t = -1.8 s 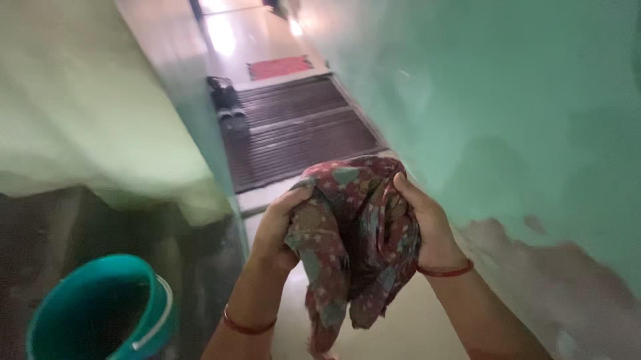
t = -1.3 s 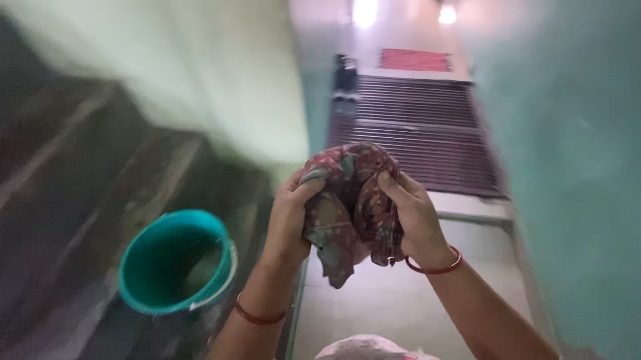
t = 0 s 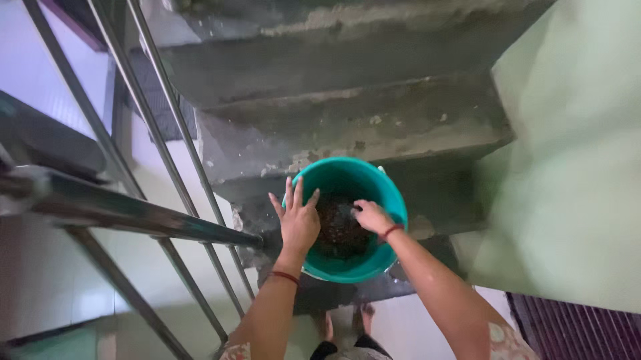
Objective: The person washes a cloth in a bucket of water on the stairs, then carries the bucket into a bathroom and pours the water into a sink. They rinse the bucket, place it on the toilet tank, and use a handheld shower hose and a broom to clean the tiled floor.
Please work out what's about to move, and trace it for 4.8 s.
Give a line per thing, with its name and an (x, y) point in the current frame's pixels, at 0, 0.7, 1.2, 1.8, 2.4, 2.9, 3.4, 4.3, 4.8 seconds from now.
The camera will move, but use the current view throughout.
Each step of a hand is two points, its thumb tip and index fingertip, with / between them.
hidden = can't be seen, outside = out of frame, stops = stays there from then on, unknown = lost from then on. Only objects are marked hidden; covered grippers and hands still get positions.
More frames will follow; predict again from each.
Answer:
maroon patterned cloth: (340, 226) (341, 229) (347, 233) (345, 219) (341, 228) (348, 200) (346, 210) (334, 207) (340, 206)
left hand: (312, 212)/(316, 194) (308, 211)/(312, 190) (316, 213)/(319, 192) (322, 218)/(319, 217) (321, 212)/(316, 212) (362, 221)/(353, 204) (341, 214)/(333, 193) (308, 190)/(332, 188) (314, 187)/(318, 184)
right hand: (352, 211)/(356, 203) (328, 242)/(326, 226) (352, 234)/(357, 229) (344, 205)/(353, 197) (346, 231)/(350, 221) (344, 192)/(350, 189) (367, 211)/(370, 195) (339, 218)/(343, 184) (371, 235)/(363, 208)

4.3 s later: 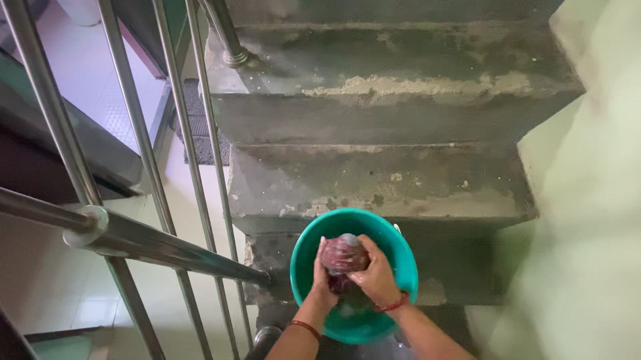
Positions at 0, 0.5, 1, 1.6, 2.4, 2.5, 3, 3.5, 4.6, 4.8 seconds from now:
maroon patterned cloth: (344, 260) (350, 260) (363, 262) (341, 261) (353, 269) (355, 269) (354, 247) (355, 276) (338, 184) (338, 184)
left hand: (321, 239)/(345, 240) (327, 237)/(331, 234) (365, 249)/(366, 241) (352, 238)/(358, 248) (380, 264)/(373, 258) (381, 266)/(374, 260) (333, 216)/(353, 230) (338, 243)/(347, 249) (301, 276)/(290, 267) (301, 276)/(294, 268)
right hand: (348, 272)/(356, 238) (378, 294)/(373, 264) (350, 277)/(345, 248) (330, 274)/(334, 269) (331, 296)/(332, 291) (331, 297)/(331, 292) (374, 217)/(369, 217) (373, 256)/(360, 261) (350, 295)/(348, 281) (323, 283)/(320, 274)

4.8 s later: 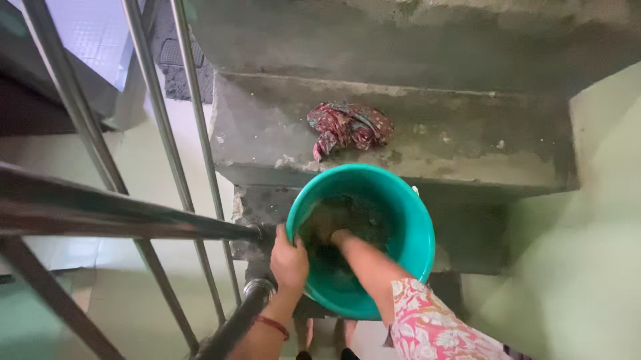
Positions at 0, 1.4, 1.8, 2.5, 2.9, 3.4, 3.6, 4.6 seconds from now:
teal plastic bucket with white handle: (361, 241) (354, 238) (419, 286) hidden hidden hidden hidden hidden
left hand: (297, 237)/(289, 227) (295, 231)/(277, 217) (324, 235)/(310, 236) unknown
right hand: (318, 239)/(315, 230) (409, 252)/(427, 240) (504, 274)/(516, 270) unknown

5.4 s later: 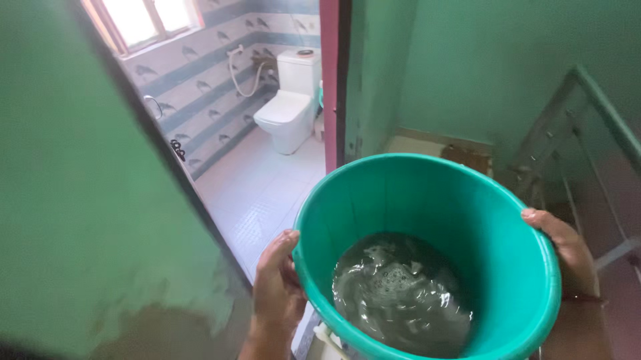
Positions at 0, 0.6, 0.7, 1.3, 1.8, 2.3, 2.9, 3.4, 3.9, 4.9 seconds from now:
teal plastic bucket with white handle: (426, 262) (312, 112) (298, 98) (237, 60) (196, 47) (162, 61) (129, 84) (112, 90) (107, 91) (111, 102)
left hand: (288, 235)/(298, 236) (238, 119)/(248, 118) (226, 106)/(235, 107) (186, 77)/(191, 77) (147, 60)/(154, 62) (120, 79)/(127, 80) (87, 107)/(93, 110) (68, 107)/(75, 106) (90, 120)/(90, 121) (97, 138)/(114, 137)
right hand: (533, 210)/(521, 223) (354, 74)/(352, 82) (336, 62)/(335, 71) (259, 26)/(260, 30) (216, 21)/(215, 23) (177, 32)/(176, 37) (141, 52)/(137, 58) (135, 71)/(130, 74) (105, 60)/(104, 66) (83, 61)/(84, 67)

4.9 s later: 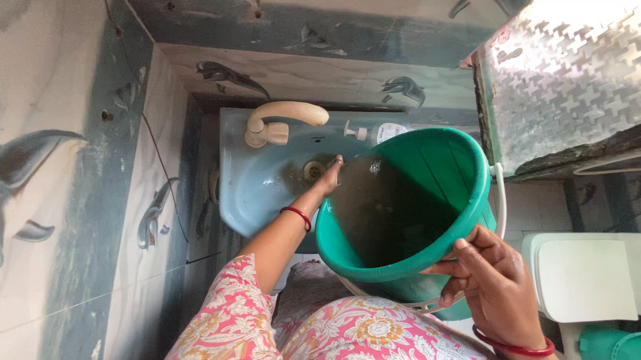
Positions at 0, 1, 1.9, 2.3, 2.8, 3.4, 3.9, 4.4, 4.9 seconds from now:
teal plastic bucket with white handle: (404, 215) (400, 210) (398, 205) (399, 203) (412, 209) (407, 210) (398, 178) (386, 165) (382, 144)
left hand: (339, 156)/(357, 168) (349, 173)/(351, 183) (347, 184)/(344, 180) (342, 180)/(338, 173) (347, 181)/(325, 170) (343, 180)/(338, 184) (332, 144)/(334, 145) (278, 147)/(293, 118) (280, 145)/(284, 118)
right hand: (468, 243)/(451, 241) (441, 228)/(429, 234) (409, 201)/(389, 210) (391, 189)/(375, 206) (368, 164)/(354, 188) (346, 164)/(337, 188) (432, 154)/(433, 164) (469, 155)/(464, 172) (454, 141)/(452, 155)

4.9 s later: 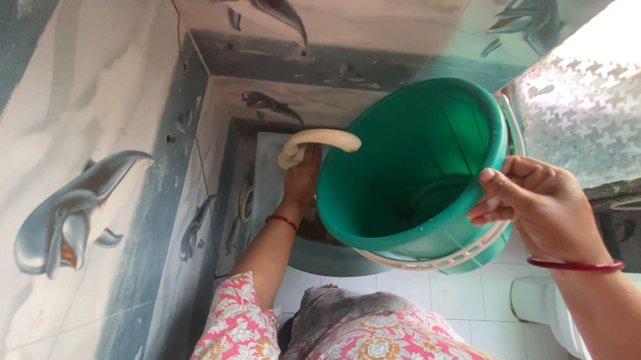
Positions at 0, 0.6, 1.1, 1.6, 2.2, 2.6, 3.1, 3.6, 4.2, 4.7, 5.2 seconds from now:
teal plastic bucket with white handle: (416, 172) (421, 179) (430, 187) (431, 182) (397, 188) (416, 199) (409, 177) (402, 200) (413, 178) (418, 174) (435, 181)
left hand: (310, 168)/(315, 144) (313, 174)/(317, 165) (332, 150)/(340, 153) (362, 131)/(376, 140) (336, 150)/(344, 147) (340, 155)/(346, 154) (339, 176)/(339, 163) (342, 161)/(343, 145) (339, 194)/(337, 170) (339, 170)/(340, 145) (342, 160)/(346, 151)
right hand: (489, 172)/(486, 185) (478, 174)/(478, 188) (457, 166)/(461, 183) (458, 172)/(464, 184) (479, 166)/(474, 171) (502, 170)/(497, 179) (460, 218)/(457, 224) (486, 165)/(500, 155) (468, 220)/(469, 212) (484, 209)/(506, 233) (504, 214)/(522, 239)

